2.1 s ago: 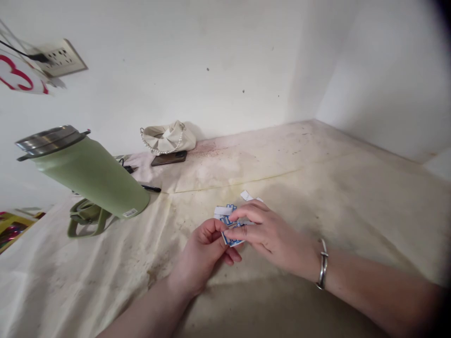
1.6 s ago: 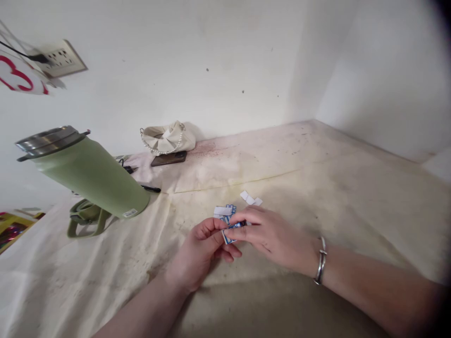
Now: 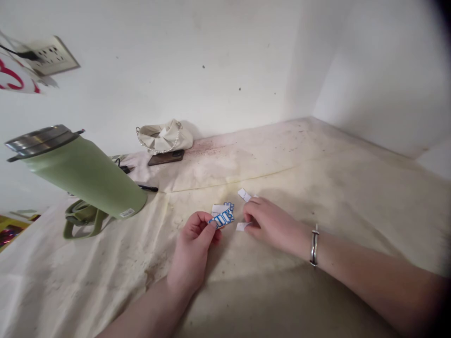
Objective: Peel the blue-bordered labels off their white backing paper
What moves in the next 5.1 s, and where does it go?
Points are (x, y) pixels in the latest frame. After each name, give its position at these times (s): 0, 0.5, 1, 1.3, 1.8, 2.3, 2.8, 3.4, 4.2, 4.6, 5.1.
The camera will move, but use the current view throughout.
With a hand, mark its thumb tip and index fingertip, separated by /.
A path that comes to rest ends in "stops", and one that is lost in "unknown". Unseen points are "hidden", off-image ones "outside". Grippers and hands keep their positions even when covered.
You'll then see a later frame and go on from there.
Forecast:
stack of blue-bordered labels: (222, 220) (229, 227) (230, 229) (232, 236) (235, 234) (237, 227) (236, 233) (234, 235) (222, 219) stops
blue-bordered label piece: (242, 226) (243, 225) (234, 242) (236, 238) hidden hidden hidden hidden hidden hidden hidden
left hand: (217, 221)/(216, 224) (227, 227)/(222, 230) (230, 229)/(226, 232) (234, 235)/(229, 234) (229, 229)/(229, 231) (227, 234)/(229, 234) (224, 240)/(229, 240) (227, 239)/(233, 239) (217, 220)/(216, 224) (219, 222)/(218, 225) (219, 222)/(219, 227)
right hand: (249, 225)/(249, 225) (249, 220)/(240, 228) (240, 229)/(234, 242) (243, 226)/(232, 238) (239, 228)/(233, 237) (235, 231)/(236, 233) (239, 244)/(234, 224) (240, 237)/(240, 239) (250, 202)/(251, 196) (253, 204)/(258, 205) (253, 202)/(255, 207)

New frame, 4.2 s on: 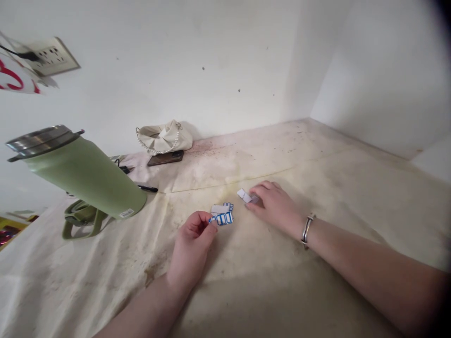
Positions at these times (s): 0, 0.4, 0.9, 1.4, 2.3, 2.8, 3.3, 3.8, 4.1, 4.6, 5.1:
stack of blue-bordered labels: (222, 219) (224, 220) (224, 220) (224, 221) (225, 225) (227, 226) (230, 229) (232, 227) (231, 225) (235, 233) (208, 211)
blue-bordered label piece: (254, 199) (256, 203) (251, 202) (251, 204) (234, 231) (233, 228) (233, 231) hidden hidden hidden hidden
left hand: (217, 220)/(216, 224) (219, 222)/(218, 225) (218, 222)/(218, 227) (219, 223)/(218, 227) (225, 229)/(221, 234) (228, 231)/(224, 235) (236, 235)/(232, 240) (233, 233)/(233, 237) (230, 232)/(229, 236) (231, 238)/(235, 239) (207, 215)/(206, 219)
right hand: (250, 202)/(250, 197) (252, 205)/(257, 205) (252, 203)/(254, 207) (250, 192)/(245, 209) (237, 226)/(238, 220) (237, 221)/(247, 224) (237, 223)/(245, 225) (237, 224)/(245, 226) (234, 226)/(240, 230) (236, 216)/(234, 235) (244, 203)/(239, 194)

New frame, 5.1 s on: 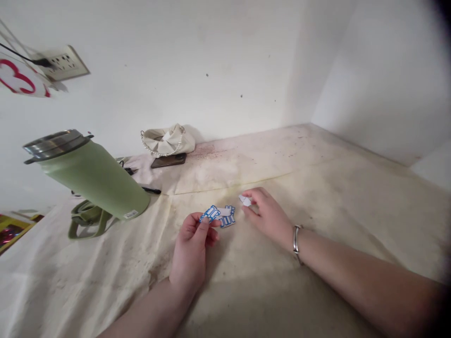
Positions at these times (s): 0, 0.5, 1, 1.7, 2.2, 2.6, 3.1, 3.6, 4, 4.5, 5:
stack of blue-bordered labels: (210, 214) (204, 211) (192, 208) (193, 211) (196, 213) (223, 227) (233, 243) (238, 244) (241, 244) (231, 240) (223, 227)
blue-bordered label piece: hidden (226, 212) (226, 211) (234, 198) (243, 210) (242, 230) (238, 246) hidden hidden hidden hidden
left hand: (209, 218)/(209, 222) (203, 215)/(201, 217) (191, 213)/(192, 213) (191, 216)/(193, 215) (195, 216)/(197, 217) (221, 230)/(220, 231) (238, 251)/(236, 254) (235, 251)/(238, 255) (236, 246)/(239, 252) (229, 240)/(228, 242) (221, 230)/(221, 232)
right hand: (245, 207)/(241, 197) (222, 219)/(222, 209) (224, 214)/(224, 204) (231, 205)/(233, 196) (243, 216)/(241, 224) (243, 237)/(252, 237) (236, 251)/(251, 251) (239, 251)/(245, 250) (240, 250)/(244, 249) (233, 259)/(223, 232) (246, 221)/(242, 214)

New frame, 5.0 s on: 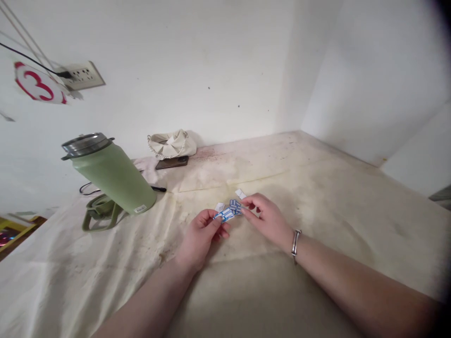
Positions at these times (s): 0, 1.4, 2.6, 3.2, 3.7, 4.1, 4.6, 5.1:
stack of blue-bordered labels: (225, 215) (223, 214) (234, 226) (233, 225) (220, 213) (222, 214) (227, 219) (231, 224)
blue-bordered label piece: (238, 207) (247, 200) (239, 225) hidden hidden hidden hidden hidden
blue-bordered label piece: hidden (241, 208) (241, 208) (241, 208) (241, 208) (243, 207) (231, 230) (236, 226)
left hand: (223, 216)/(223, 219) (223, 215)/(221, 219) (235, 230)/(234, 233) (235, 228)/(232, 229) (219, 214)/(217, 217) (221, 215)/(219, 218) (226, 220)/(225, 222) (232, 228)/(231, 229)
right hand: (244, 211)/(241, 205) (244, 206)/(243, 208) (235, 235)/(239, 233) (235, 233)/(239, 234) (244, 210)/(246, 206) (246, 210)/(247, 211) (233, 236)/(234, 240) (237, 231)/(245, 236)

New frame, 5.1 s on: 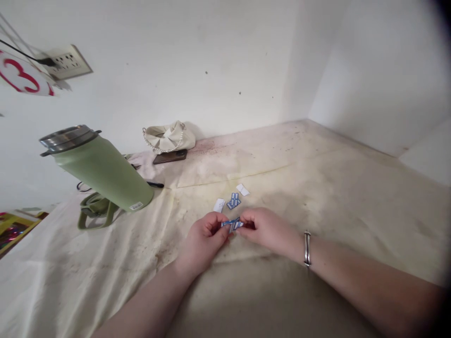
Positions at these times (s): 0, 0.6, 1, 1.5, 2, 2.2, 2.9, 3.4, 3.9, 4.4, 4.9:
stack of blue-bordered labels: (230, 223) (232, 225) (232, 224) (232, 223) (233, 224) (233, 225) (219, 210) stops
blue-bordered label piece: (242, 190) (242, 190) (242, 190) (242, 190) (242, 190) (242, 190) (242, 190) (245, 192) (245, 190) (246, 190) (225, 220)
left hand: (232, 227)/(231, 229) (232, 229)/(232, 229) (233, 227)/(231, 229) (231, 224)/(230, 227) (229, 228)/(232, 229) (230, 229)/(232, 229) (218, 212)/(217, 215) (218, 212)/(217, 215) (219, 212)/(218, 216) (219, 212)/(218, 216) (222, 214)/(219, 218)
right hand: (238, 230)/(247, 235) (239, 229)/(237, 227) (238, 228)/(239, 229) (237, 229)/(239, 230) (235, 209)/(235, 225) (234, 219)/(238, 226) (241, 200)/(241, 192) (244, 196)/(244, 194) (253, 191)/(254, 195) (254, 191)/(249, 194) (234, 218)/(231, 221)

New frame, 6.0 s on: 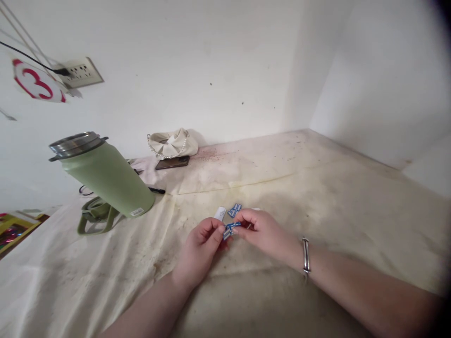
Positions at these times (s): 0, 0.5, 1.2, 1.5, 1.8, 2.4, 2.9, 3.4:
stack of blue-bordered labels: (232, 226) (219, 219) (220, 219) (221, 220) (221, 220) (225, 229) (231, 229) (221, 220)
blue-bordered label piece: hidden (249, 212) (251, 213) (253, 205) (249, 207) (227, 236) (229, 235) hidden
left hand: (224, 227)/(227, 234) (218, 220)/(217, 225) (218, 220)/(218, 225) (220, 220)/(218, 224) (220, 220)/(219, 224) (230, 233)/(227, 234) (231, 234)/(230, 236) (219, 221)/(217, 226)
right hand: (234, 229)/(235, 232) (250, 204)/(248, 204) (258, 213)/(259, 214) (256, 208)/(258, 211) (248, 211)/(248, 212) (236, 237)/(239, 239) (236, 233)/(233, 225) (241, 216)/(238, 210)

